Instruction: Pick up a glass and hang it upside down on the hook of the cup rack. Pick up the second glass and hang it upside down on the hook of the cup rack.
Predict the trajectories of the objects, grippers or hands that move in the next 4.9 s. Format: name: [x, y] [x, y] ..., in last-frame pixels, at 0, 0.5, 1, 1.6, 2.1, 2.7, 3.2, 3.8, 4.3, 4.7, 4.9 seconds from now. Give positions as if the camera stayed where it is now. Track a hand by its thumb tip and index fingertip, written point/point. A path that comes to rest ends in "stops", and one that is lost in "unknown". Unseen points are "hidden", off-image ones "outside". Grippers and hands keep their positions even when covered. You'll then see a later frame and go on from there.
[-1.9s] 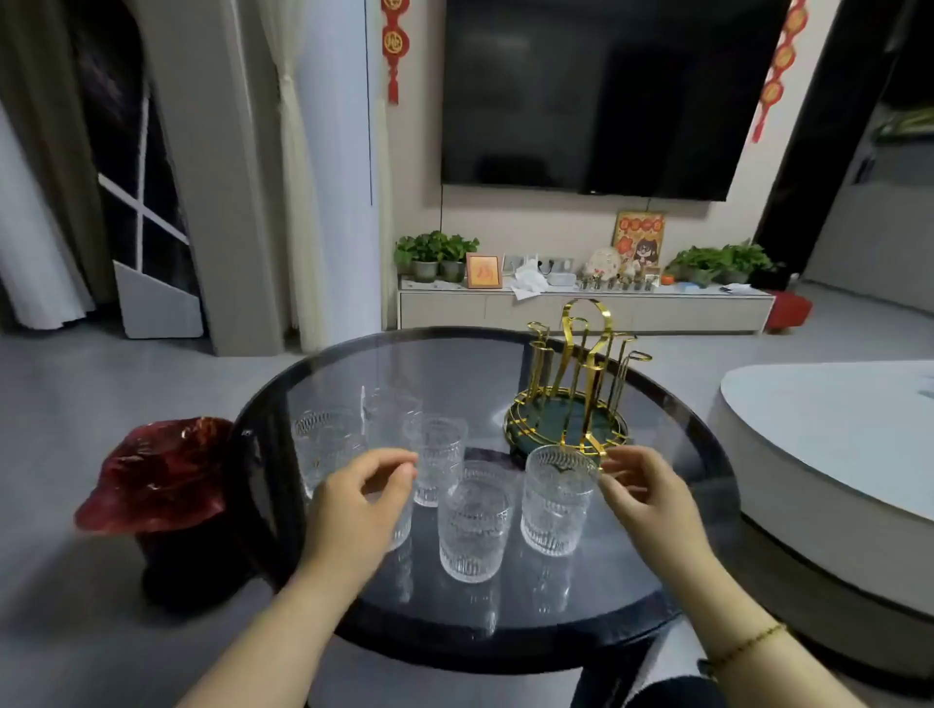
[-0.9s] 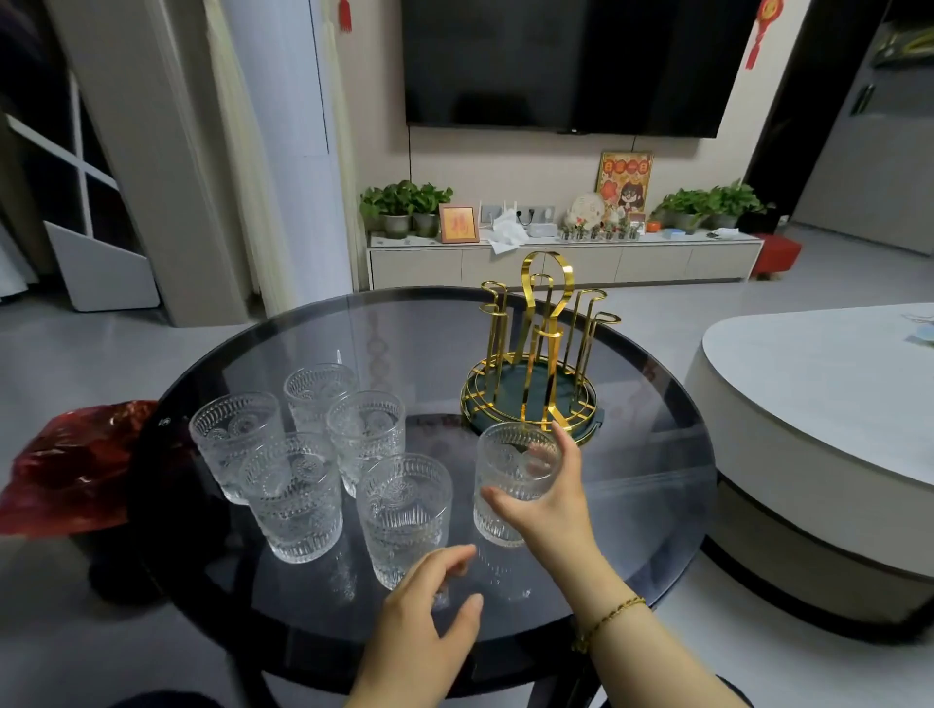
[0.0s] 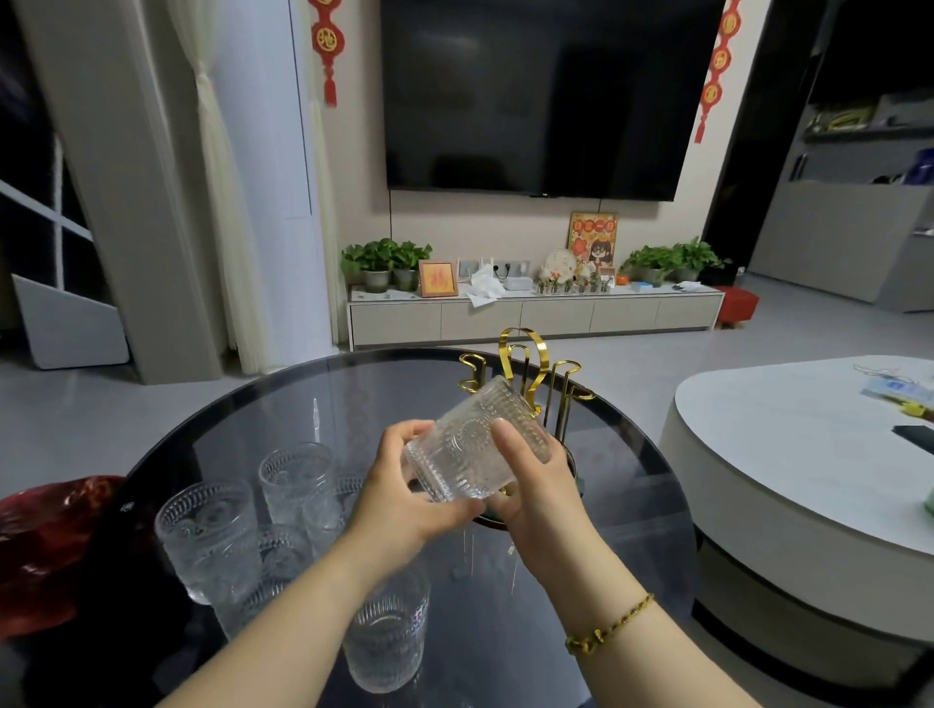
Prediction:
clear ribbed glass: [474, 444] [411, 393] [429, 347] [461, 360] [463, 391] [460, 400] [466, 387] stops
clear ribbed glass: [387, 631] [387, 631] [387, 631] [387, 631] [387, 631] [387, 631] [387, 631] [387, 631] [385, 611] [407, 529] [406, 509]
left hand: [483, 506]/[445, 437] [408, 435]/[378, 370] [426, 365]/[408, 305] [466, 361]/[469, 311] [472, 389]/[483, 339] [467, 392]/[481, 352] [434, 396]/[451, 369] outside/[344, 657] [381, 692]/[339, 592] [405, 597]/[373, 530] [418, 571]/[374, 500]
right hand: [483, 428]/[499, 414] [533, 347]/[562, 321] [543, 358]/[537, 334] [542, 357]/[535, 333] [541, 357]/[534, 332] [541, 355]/[536, 332] [533, 375]/[538, 337] [432, 626]/[455, 537] [352, 653]/[395, 565] [393, 546]/[418, 511] [401, 513]/[405, 484]

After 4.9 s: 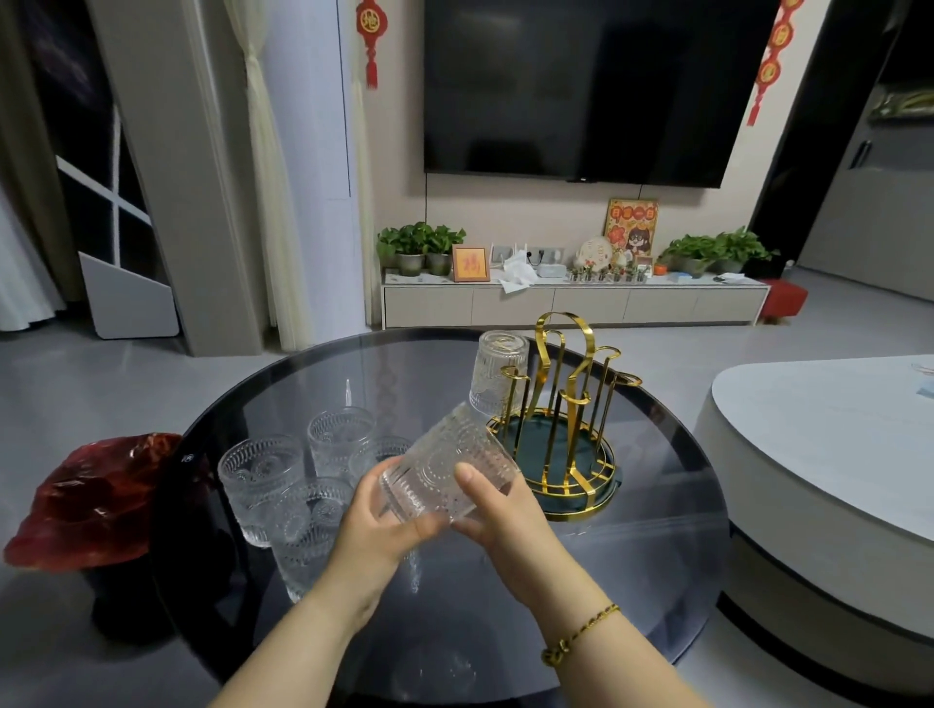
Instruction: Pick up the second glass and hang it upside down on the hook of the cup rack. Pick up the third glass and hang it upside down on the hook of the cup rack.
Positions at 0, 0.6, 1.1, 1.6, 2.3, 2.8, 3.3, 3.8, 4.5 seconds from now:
clear ribbed glass: [447, 470] [447, 365] [493, 352] [503, 393] [501, 407] [500, 417] stops
clear ribbed glass: [309, 536] [309, 536] [309, 536] [309, 536] [309, 536] [309, 536] [309, 536] [310, 546] [330, 449]
left hand: [459, 524]/[418, 459] [450, 374]/[432, 313] [510, 344]/[517, 292] [520, 389]/[544, 342] [517, 403]/[541, 357] [413, 371]/[427, 347] [329, 607]/[280, 521] [327, 608]/[285, 508] [315, 517]/[300, 434]
right hand: [445, 469]/[447, 446] [578, 329]/[598, 293] [589, 334]/[573, 311] [582, 332]/[568, 316] [581, 335]/[569, 309] [522, 379]/[549, 333] [310, 586]/[337, 519] [298, 581]/[324, 524] [397, 435]/[435, 405]

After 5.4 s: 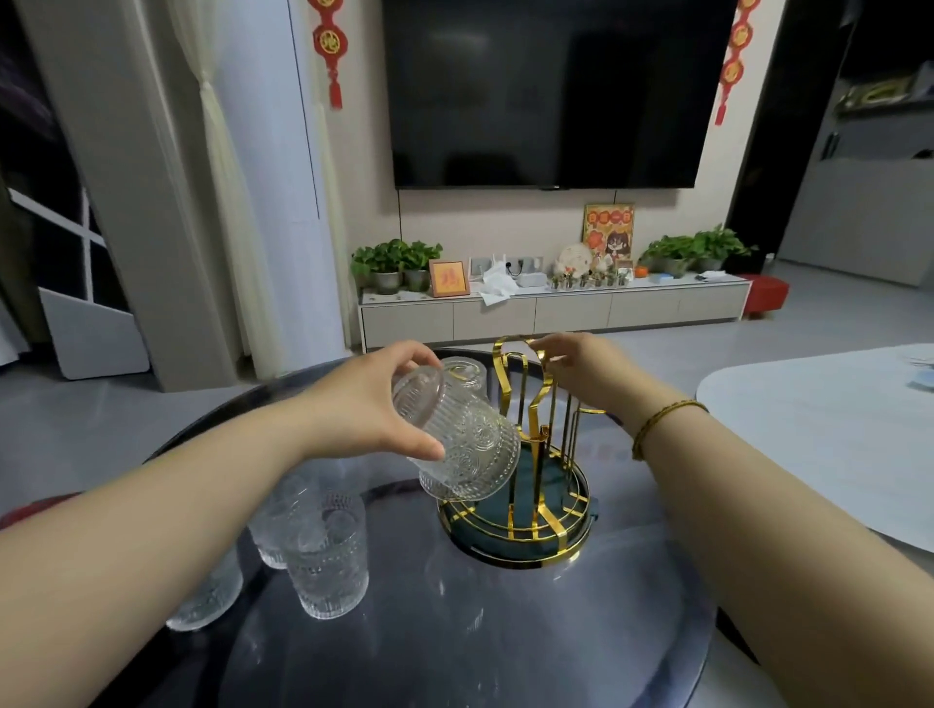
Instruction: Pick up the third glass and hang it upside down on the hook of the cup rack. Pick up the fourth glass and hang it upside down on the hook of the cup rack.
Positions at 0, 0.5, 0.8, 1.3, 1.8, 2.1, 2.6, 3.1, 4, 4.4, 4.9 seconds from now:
clear ribbed glass: [458, 432] [502, 419] [521, 445] [524, 467] [525, 476] stops
clear ribbed glass: [327, 555] [327, 555] [327, 555] [327, 555] [327, 555] [327, 555] [327, 555] [327, 548] [334, 421] [376, 326] [488, 268]
left hand: [449, 455]/[452, 366] [505, 434]/[517, 344] [531, 456]/[544, 367] [540, 479]/[549, 399] [548, 469]/[547, 402] [497, 458]/[505, 411] [284, 625]/[274, 577] [332, 607]/[289, 536] [321, 464]/[305, 415] [361, 336]/[334, 282] [496, 267]/[474, 229]
right hand: [553, 361]/[527, 340] [543, 367]/[528, 347] [541, 369]/[528, 346] [539, 371]/[526, 343] [536, 375]/[527, 342] [522, 357]/[528, 318] [355, 570]/[370, 525] [289, 581]/[335, 499] [364, 459]/[397, 414] [527, 388]/[514, 345] [504, 394]/[519, 341]

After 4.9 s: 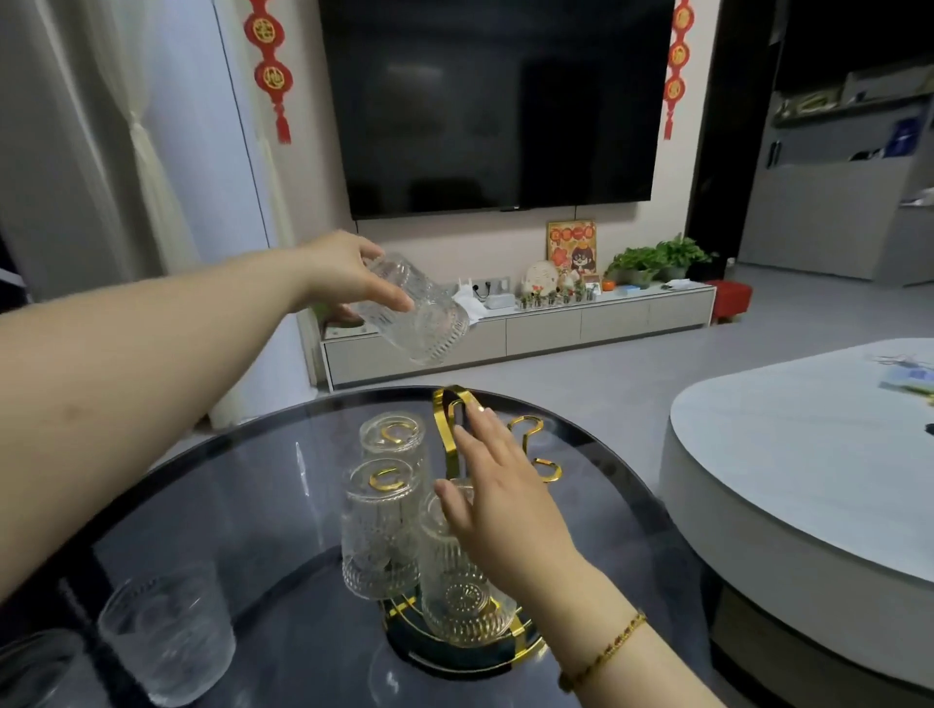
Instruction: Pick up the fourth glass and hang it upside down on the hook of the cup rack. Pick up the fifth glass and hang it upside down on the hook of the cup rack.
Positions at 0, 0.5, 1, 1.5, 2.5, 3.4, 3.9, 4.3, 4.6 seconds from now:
clear ribbed glass: [410, 308] [463, 355] [468, 397] [474, 413] [465, 417] stops
clear ribbed glass: [44, 677] [44, 677] [44, 677] [44, 677] [44, 677] [44, 677] outside outside [1, 669]
left hand: [417, 307]/[395, 264] [466, 351]/[459, 305] [471, 397]/[473, 354] [459, 413]/[481, 388] [472, 357]/[468, 343] outside outside/[7, 699] outside outside/[77, 577]
right hand: [430, 465]/[447, 395] [427, 479]/[445, 408] [428, 478]/[446, 406] [430, 482]/[444, 412] [425, 507]/[447, 427] outside/[242, 617] outside/[247, 602] [250, 614]/[258, 559] [394, 470]/[396, 432]

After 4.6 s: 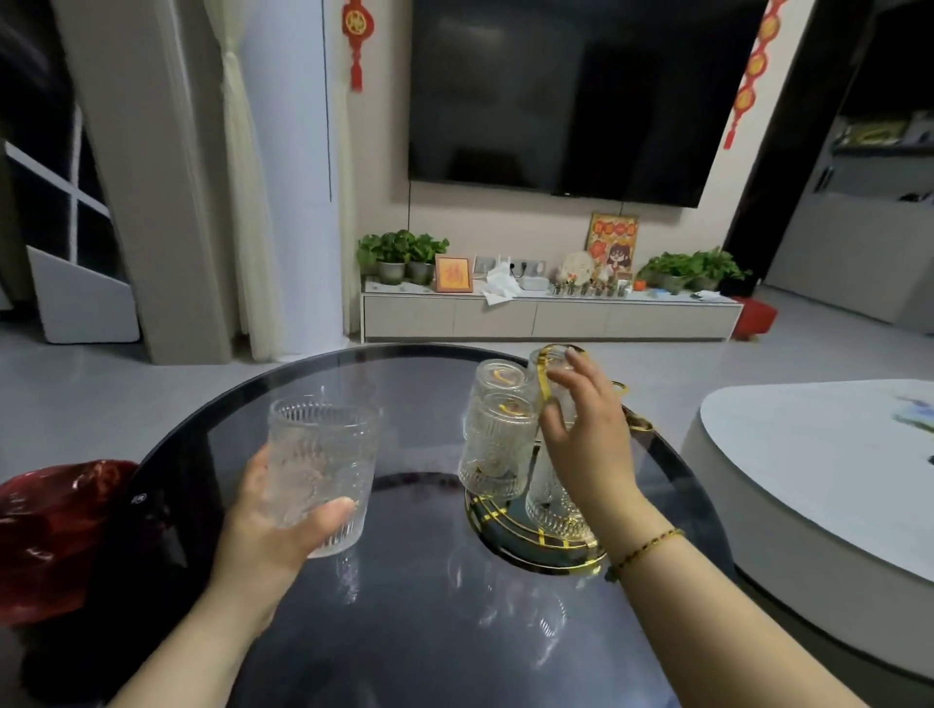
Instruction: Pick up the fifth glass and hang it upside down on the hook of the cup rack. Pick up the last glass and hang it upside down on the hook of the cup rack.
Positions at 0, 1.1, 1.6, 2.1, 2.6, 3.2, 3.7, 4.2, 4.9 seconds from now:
clear ribbed glass: [321, 470] [508, 408] [534, 278] [649, 319] [609, 381] [603, 413] [609, 417] [603, 412] [603, 412]
left hand: [351, 519]/[320, 430] [520, 460]/[471, 378] [544, 261]/[510, 223] [673, 307]/[660, 266] [625, 374]/[626, 339] [612, 406]/[628, 381] [618, 404]/[630, 379] [519, 319]/[538, 315] [334, 556]/[297, 476]
right hand: [544, 397]/[544, 369] [537, 371]/[545, 363] [585, 391]/[577, 367] [542, 406]/[577, 361] [549, 414]/[578, 364] [549, 428]/[569, 377] [548, 434]/[567, 383] [530, 441]/[536, 410] [302, 531]/[364, 459]

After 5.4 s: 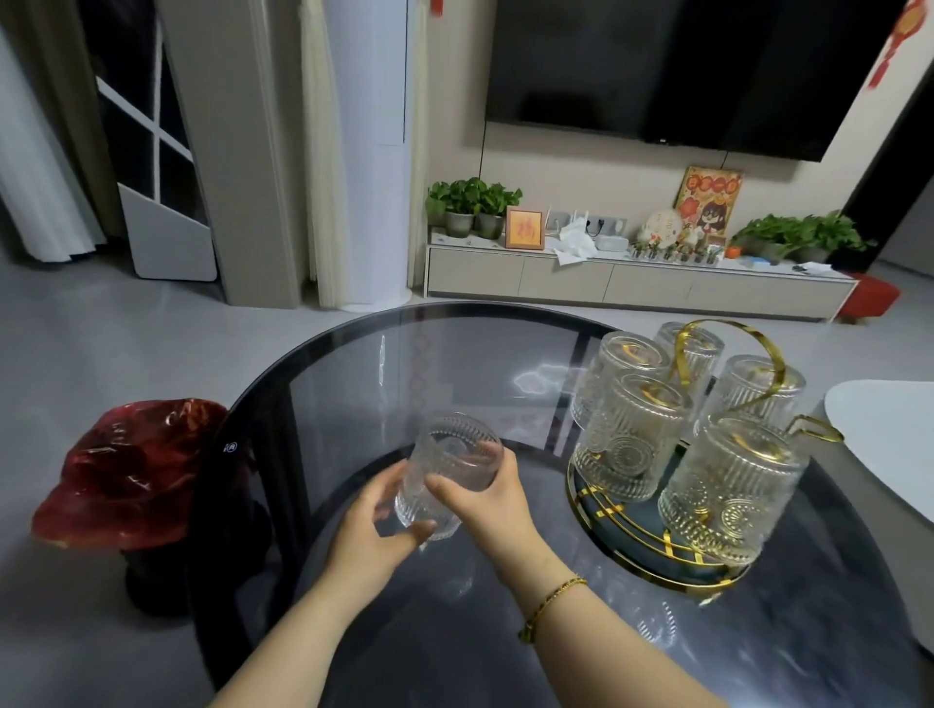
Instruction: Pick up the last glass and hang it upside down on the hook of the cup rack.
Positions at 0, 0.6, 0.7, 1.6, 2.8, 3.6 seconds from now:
clear ribbed glass: [448, 476] [499, 452] [523, 425] [913, 355] [789, 469] [795, 472]
left hand: [435, 526]/[413, 461] [494, 523]/[456, 434] [522, 484]/[478, 411] outside/[926, 264] [826, 476]/[824, 409] [575, 505]/[581, 492]
right hand: [423, 480]/[466, 440] [545, 535]/[567, 474] [619, 579]/[626, 538] [689, 614]/[713, 536] [666, 640]/[685, 566] [687, 632]/[705, 561]

